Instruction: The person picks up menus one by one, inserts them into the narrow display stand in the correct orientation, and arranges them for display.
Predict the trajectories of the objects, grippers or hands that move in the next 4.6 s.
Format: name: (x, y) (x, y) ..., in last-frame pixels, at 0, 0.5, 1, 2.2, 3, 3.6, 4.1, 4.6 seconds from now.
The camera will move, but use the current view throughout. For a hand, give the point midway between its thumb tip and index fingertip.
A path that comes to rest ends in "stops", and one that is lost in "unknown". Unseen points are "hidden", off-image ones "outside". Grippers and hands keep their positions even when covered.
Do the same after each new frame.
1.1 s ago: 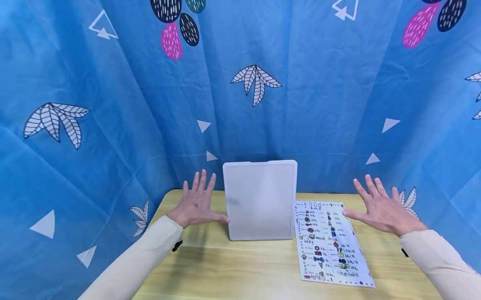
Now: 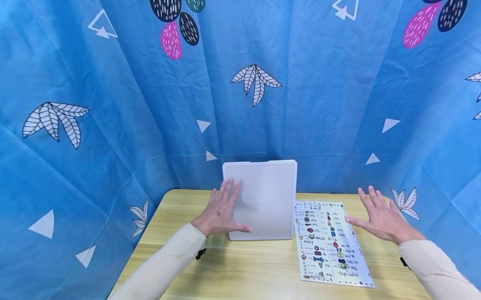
left hand: (243, 205) (253, 210) (266, 218) (280, 231) (288, 241) (293, 244) (297, 246) (304, 253)
right hand: (352, 203) (352, 207) (352, 210) (353, 218) (356, 219) (354, 221) (352, 226) (350, 230)

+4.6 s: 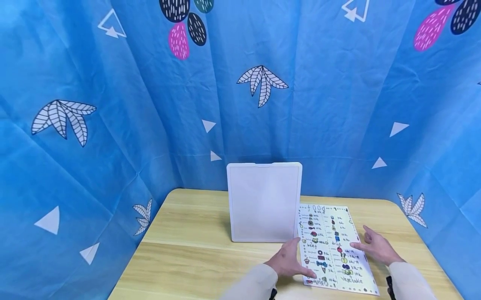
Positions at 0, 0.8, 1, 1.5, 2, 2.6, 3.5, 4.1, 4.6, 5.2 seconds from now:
hand-drawn paper food menu: (331, 244) (332, 246) (332, 246) (334, 239) (336, 233) (332, 227) (330, 221) (330, 213) (332, 209) (331, 203)
left hand: (307, 257) (308, 254) (308, 254) (306, 252) (301, 243) (296, 237) (292, 230) (290, 222) (291, 219) (289, 213)
right hand: (355, 235) (357, 240) (359, 241) (362, 236) (365, 232) (361, 223) (365, 204) (366, 192) (369, 184) (370, 178)

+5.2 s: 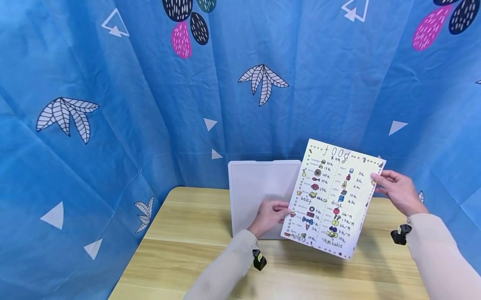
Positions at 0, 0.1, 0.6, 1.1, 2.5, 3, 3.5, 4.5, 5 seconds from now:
hand-drawn paper food menu: (331, 200) (330, 198) (328, 190) (325, 181) (320, 156) (315, 147) (310, 140) (298, 129) (295, 115)
left hand: (290, 210) (289, 209) (285, 200) (280, 190) (271, 165) (265, 159) (260, 152) (247, 136) (241, 125)
right hand: (370, 176) (370, 175) (371, 171) (371, 166) (366, 143) (360, 134) (355, 125) (346, 109) (343, 96)

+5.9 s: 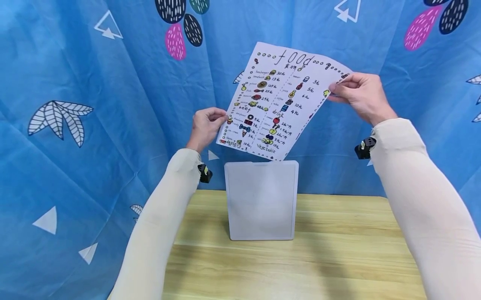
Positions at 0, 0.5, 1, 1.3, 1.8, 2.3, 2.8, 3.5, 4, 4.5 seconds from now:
hand-drawn paper food menu: (278, 105) (270, 101) (267, 99) (267, 99) (265, 97) (263, 98) (261, 98) (261, 98) (262, 101) (265, 102)
left hand: (225, 115) (216, 112) (214, 112) (215, 114) stops
right hand: (328, 84) (318, 85) (315, 85) (314, 86) (309, 88) (295, 101) (281, 121) (279, 119) (278, 122) (281, 122)

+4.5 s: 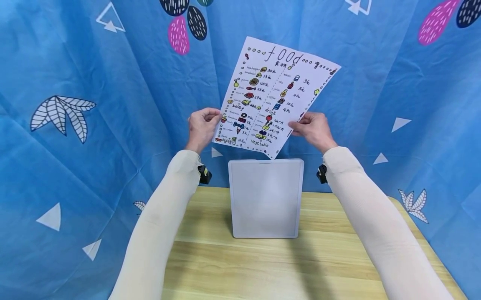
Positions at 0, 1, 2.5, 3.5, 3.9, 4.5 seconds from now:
hand-drawn paper food menu: (271, 99) (274, 97) (271, 104) (274, 107) (271, 110) (268, 113)
left hand: (218, 114) (221, 112) (227, 126) (232, 135) (232, 138) (232, 141)
right hand: (287, 120) (290, 120) (297, 123) stops

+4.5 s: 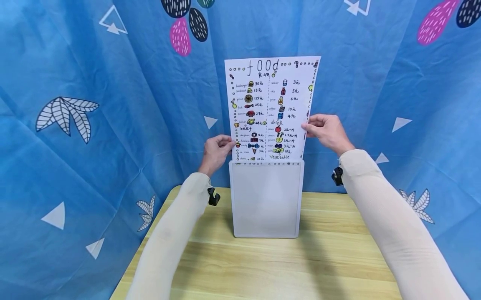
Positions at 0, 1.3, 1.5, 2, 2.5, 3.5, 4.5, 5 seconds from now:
hand-drawn paper food menu: (268, 113) (267, 120) (268, 119) (267, 123) (266, 125) (265, 131) (266, 133) (266, 135)
left hand: (232, 141) (227, 117) (228, 115) (227, 118) (227, 121) (227, 126) (226, 115) (225, 115)
right hand: (300, 125) (298, 129) (298, 128) (302, 106) (301, 108) (300, 113) (302, 93) (302, 95)

